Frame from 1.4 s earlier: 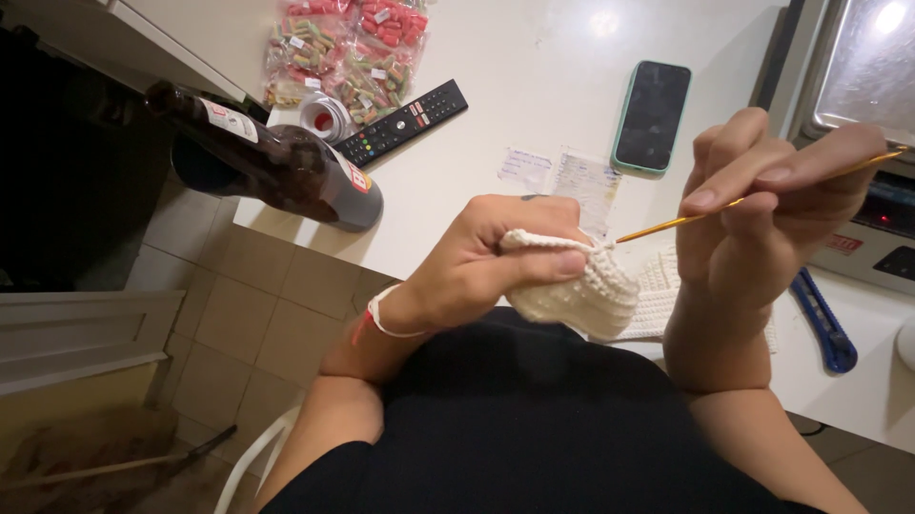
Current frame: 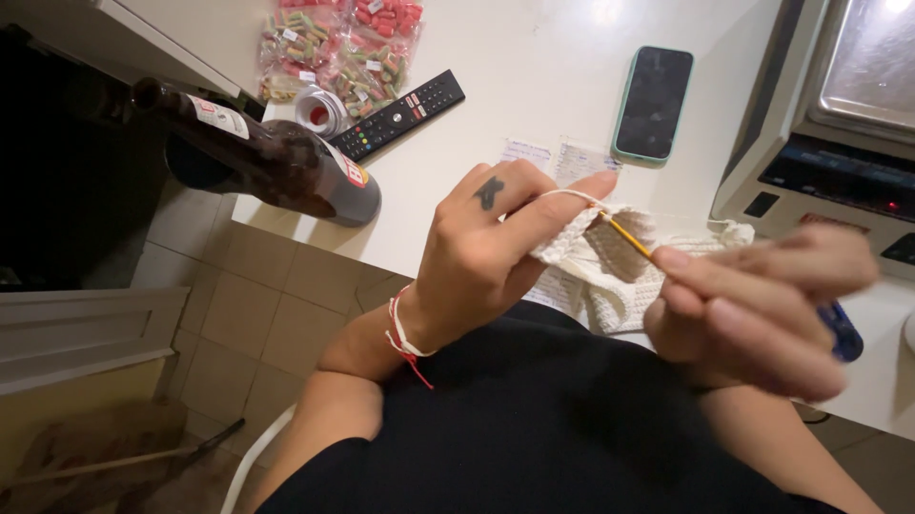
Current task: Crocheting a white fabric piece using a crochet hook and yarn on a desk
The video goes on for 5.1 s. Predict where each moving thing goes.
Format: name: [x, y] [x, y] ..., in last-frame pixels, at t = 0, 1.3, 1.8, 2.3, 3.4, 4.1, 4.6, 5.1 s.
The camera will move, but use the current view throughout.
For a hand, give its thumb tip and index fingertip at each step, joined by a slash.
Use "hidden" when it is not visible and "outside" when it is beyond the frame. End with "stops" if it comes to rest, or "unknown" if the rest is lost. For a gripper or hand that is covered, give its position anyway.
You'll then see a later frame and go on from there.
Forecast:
gold crochet hook: [701, 291] [693, 208] [661, 242] [731, 192] [664, 181] [734, 199] [727, 229] [637, 243]
white crocheted fabric piece: [600, 260] [600, 253] [592, 257] [589, 267] [584, 249] [599, 250] [598, 250] [576, 237]
left hand: [560, 207]/[602, 174] [567, 211]/[611, 186] [581, 214]/[605, 191] [583, 254]/[588, 238] [547, 215]/[571, 220] [558, 218]/[571, 207] [561, 216]/[577, 198] [552, 201]/[565, 170]
right hand: [686, 301]/[733, 318] [704, 205]/[727, 197] [632, 256]/[647, 257] [728, 195]/[763, 185] [663, 179]/[655, 180] [725, 175]/[743, 182] [704, 213]/[744, 215] [597, 223]/[612, 235]

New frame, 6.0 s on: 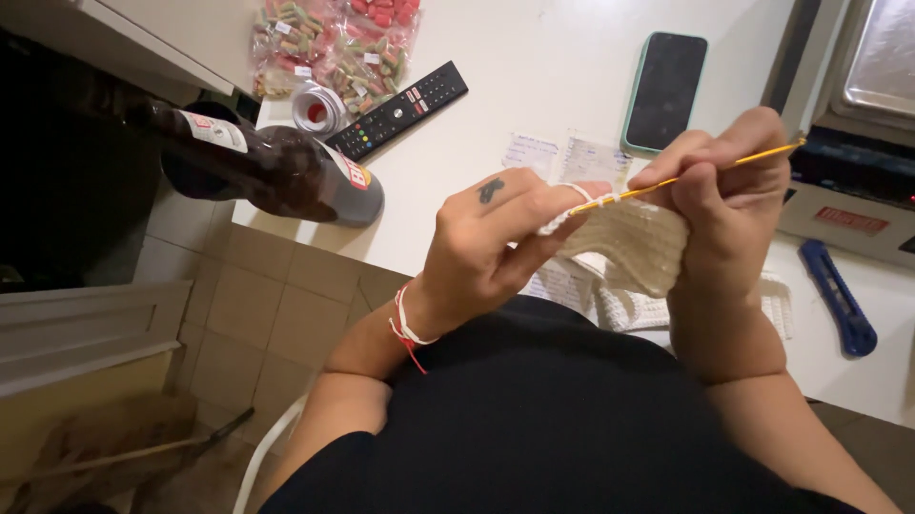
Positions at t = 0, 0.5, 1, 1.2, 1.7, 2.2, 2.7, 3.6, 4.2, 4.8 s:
gold crochet hook: [686, 177] [658, 252] [739, 201] [753, 200] [684, 184] [697, 177] [745, 216] [695, 217] [684, 218] [659, 263]
white crocheted fabric piece: [618, 240] [593, 242] [618, 263] [607, 274] [588, 287] [606, 255] [609, 254] [620, 259] [625, 277] [604, 269]
left hand: [578, 217]/[599, 188] [589, 203]/[599, 166] [600, 252]/[609, 225] [590, 262]/[582, 268] [591, 261]/[598, 261] [557, 211]/[596, 222] [566, 212]/[601, 188] [590, 243]/[608, 195] [584, 253]/[605, 222] [590, 234]/[605, 189]
right hand: [696, 169]/[703, 168] [628, 254]/[663, 256] [729, 212]/[758, 188] [743, 216]/[764, 188] [696, 177]/[700, 174] [703, 171]/[705, 178] [734, 207]/[758, 197] [712, 220]/[723, 208] [702, 215]/[698, 210] [624, 274]/[643, 261]

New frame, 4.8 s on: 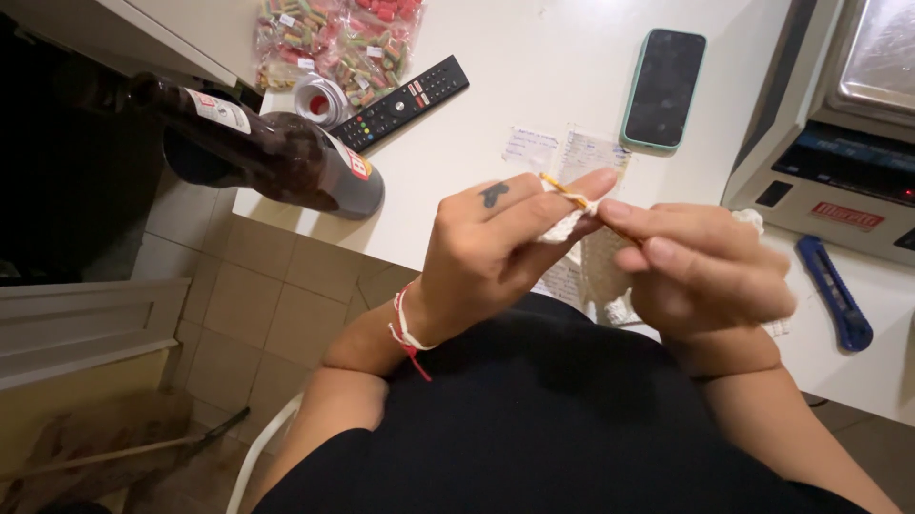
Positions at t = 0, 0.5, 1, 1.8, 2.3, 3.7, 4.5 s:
gold crochet hook: [655, 248] [721, 200] [722, 185] [737, 206] [726, 251] [702, 192] [675, 238]
white crocheted fabric piece: [600, 254] [606, 261] [570, 288] [594, 258] [596, 254] [595, 262] [609, 255]
left hand: [587, 220]/[602, 175] [583, 251]/[592, 241] [572, 262]/[576, 268] [558, 202]/[577, 219] [558, 209]/[577, 200] [587, 237]/[609, 222] [598, 229]/[618, 189]
right hand: [620, 261]/[639, 247] [718, 205]/[738, 188] [719, 184]/[731, 175] [745, 204]/[750, 192] [691, 238]/[733, 238] [709, 175]/[715, 188] [665, 264]/[680, 239]

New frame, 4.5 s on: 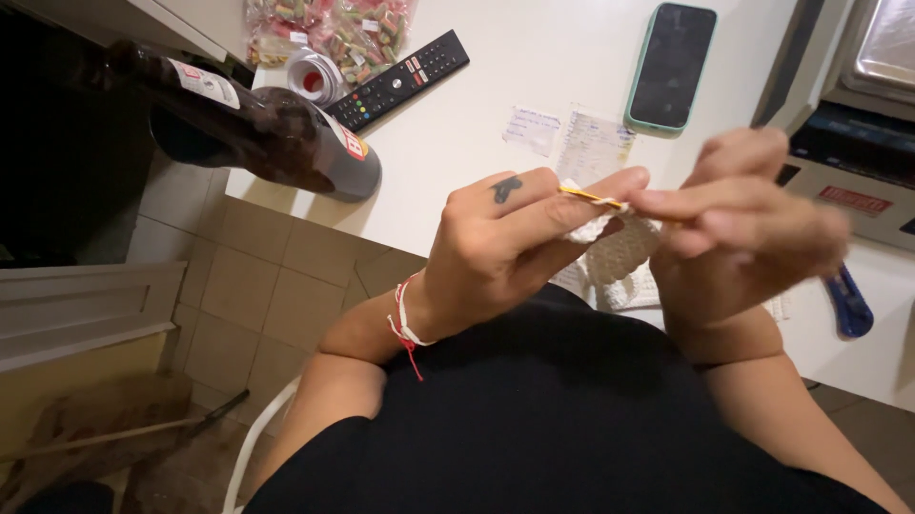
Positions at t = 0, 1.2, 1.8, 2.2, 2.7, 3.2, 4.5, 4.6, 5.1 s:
gold crochet hook: [686, 228] [680, 169] [709, 192] [770, 208] [765, 266] [662, 244] [704, 257] [656, 251] [732, 181]
white crocheted fabric piece: [615, 246] [596, 247] [601, 238] [600, 246] [606, 247] [604, 232] [608, 229] [603, 232] [605, 243]
left hand: [604, 218]/[626, 176] [599, 225]/[602, 206] [583, 210]/[601, 187] [587, 214]/[603, 200] [589, 219]/[614, 187] [592, 214]/[608, 174] [600, 173]/[589, 166] [600, 190]/[595, 177] [597, 226]/[605, 197]
right hand: [674, 256]/[692, 230] [688, 156]/[696, 163] [716, 195]/[742, 187] [772, 204]/[808, 194] [743, 240]/[791, 258] [626, 240]/[658, 243] [702, 261]/[706, 264] [648, 260]/[668, 270] [744, 188]/[762, 173]

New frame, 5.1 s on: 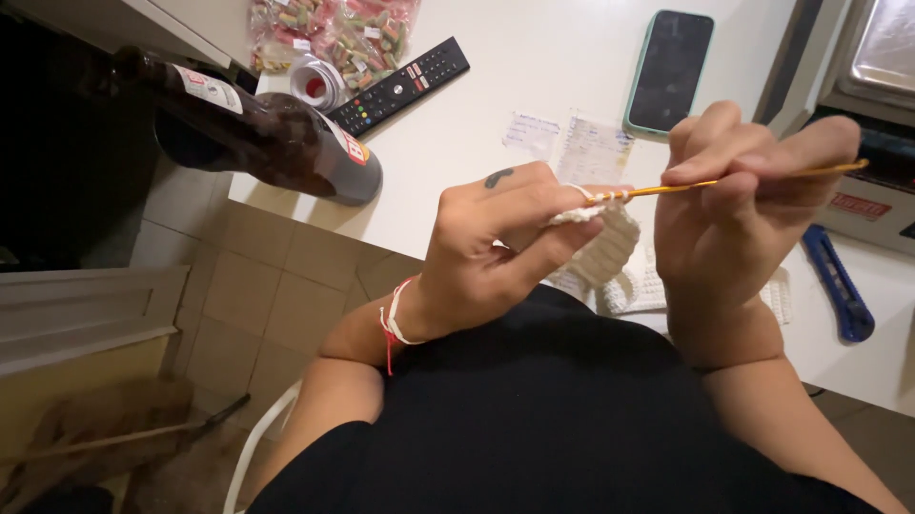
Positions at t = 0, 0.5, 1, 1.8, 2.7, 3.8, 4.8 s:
gold crochet hook: [726, 181] [718, 166] [749, 184] [683, 314] [751, 184] [695, 211] [727, 171]
white crocheted fabric piece: [600, 243] [566, 269] [591, 249] [604, 244] [595, 243] [612, 244] [592, 240]
left hand: [593, 225]/[601, 196] [576, 239]/[569, 251] [592, 227]/[604, 205] [591, 212]/[606, 176] [586, 219]/[603, 197] [606, 219]/[620, 177] [595, 216]/[602, 191]
right hand: [737, 188]/[756, 173] [727, 150]/[734, 158] [754, 177]/[771, 175] [667, 315]/[696, 327] [753, 182]/[773, 178] [683, 217]/[708, 213] [733, 154]/[757, 161]

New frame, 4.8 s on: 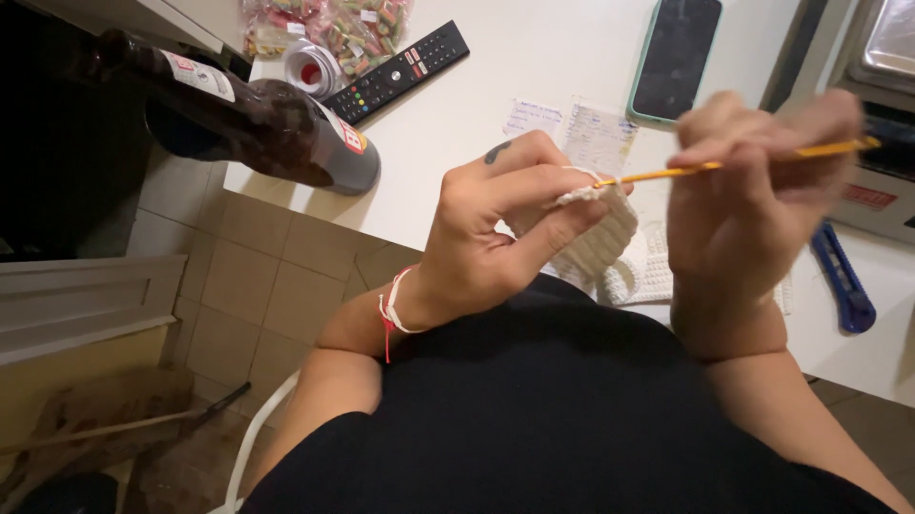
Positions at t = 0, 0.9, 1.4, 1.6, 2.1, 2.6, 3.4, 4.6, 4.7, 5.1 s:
gold crochet hook: [736, 163] [655, 286] [730, 187] [770, 182] [726, 190] [666, 233] [734, 144] [756, 247] [758, 250] [753, 271]
white crocheted fabric piece: [595, 236] [605, 229] [617, 240] [609, 239] [614, 234] [602, 233] [574, 252] [600, 240] [598, 240] [597, 247]
left hand: [599, 210]/[605, 184] [602, 200]/[616, 153] [608, 219]/[622, 179] [606, 217]/[621, 183] [601, 202]/[636, 171] [612, 194]/[626, 154] [584, 220]/[607, 227] [610, 218]/[615, 182] [609, 218]/[614, 190] [618, 230]/[613, 205]
right hand: [743, 146]/[767, 153] [650, 296]/[667, 311] [755, 189]/[759, 176] [783, 173]/[799, 172] [754, 185]/[761, 179] [636, 231]/[667, 231] [736, 127]/[751, 133] [768, 244]/[748, 236] [762, 247]/[772, 238] [747, 268]/[768, 268]

